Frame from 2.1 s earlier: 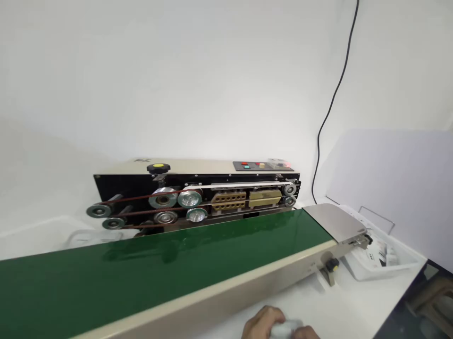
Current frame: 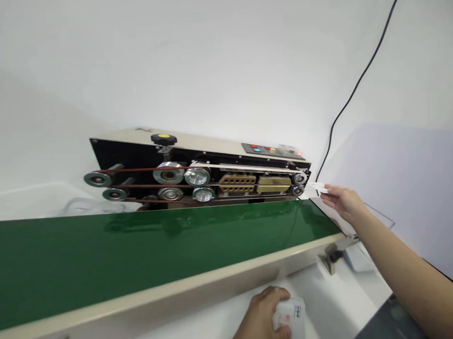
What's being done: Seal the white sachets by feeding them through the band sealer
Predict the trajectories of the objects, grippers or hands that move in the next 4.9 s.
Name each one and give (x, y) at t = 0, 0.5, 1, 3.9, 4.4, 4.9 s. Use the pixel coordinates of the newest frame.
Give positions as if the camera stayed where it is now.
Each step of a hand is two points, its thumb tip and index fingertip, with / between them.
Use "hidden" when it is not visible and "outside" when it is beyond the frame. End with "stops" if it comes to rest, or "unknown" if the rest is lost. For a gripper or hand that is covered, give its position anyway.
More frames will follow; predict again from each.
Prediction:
white sachet: (318, 188) (304, 191) (291, 194) (127, 210) stops
left hand: (278, 333)/(290, 302) (279, 334)/(291, 305) (281, 336)/(292, 306) outside/(291, 302) outside/(286, 301) (290, 331)/(286, 293)
right hand: (327, 193)/(324, 188) (313, 193)/(310, 188) (302, 196)/(297, 191) unknown

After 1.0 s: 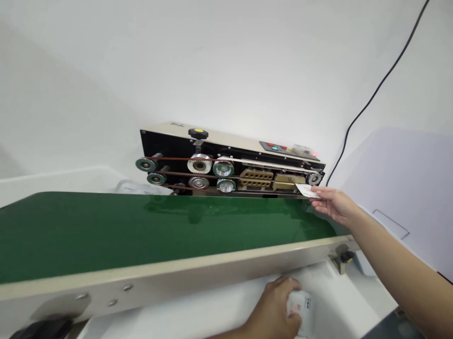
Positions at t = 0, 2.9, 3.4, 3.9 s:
white sachet: (307, 191) (181, 189) stops
left hand: (291, 321)/(302, 297) (299, 332)/(300, 293) (291, 328)/(295, 292) (300, 317)/(296, 284)

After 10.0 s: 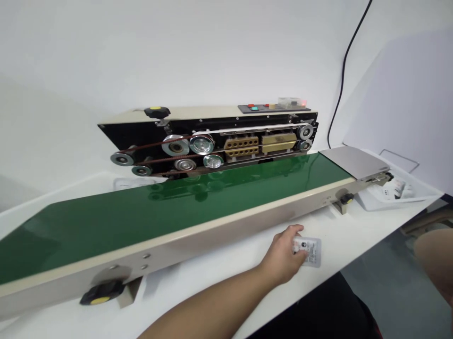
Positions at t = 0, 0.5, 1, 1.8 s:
white sachet: hidden hidden (435, 271) (326, 141)

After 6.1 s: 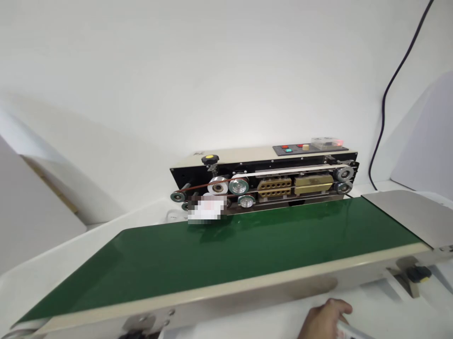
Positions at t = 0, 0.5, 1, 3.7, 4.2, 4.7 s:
white sachet: (348, 332) (350, 331) outside hidden (326, 192) (308, 198)
left hand: outside/(350, 310) outside/(345, 307) outside/(344, 333) outside stops

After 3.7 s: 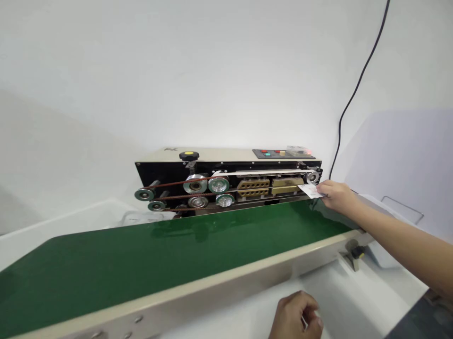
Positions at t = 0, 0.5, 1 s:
white sachet: hidden (297, 193) (282, 197)

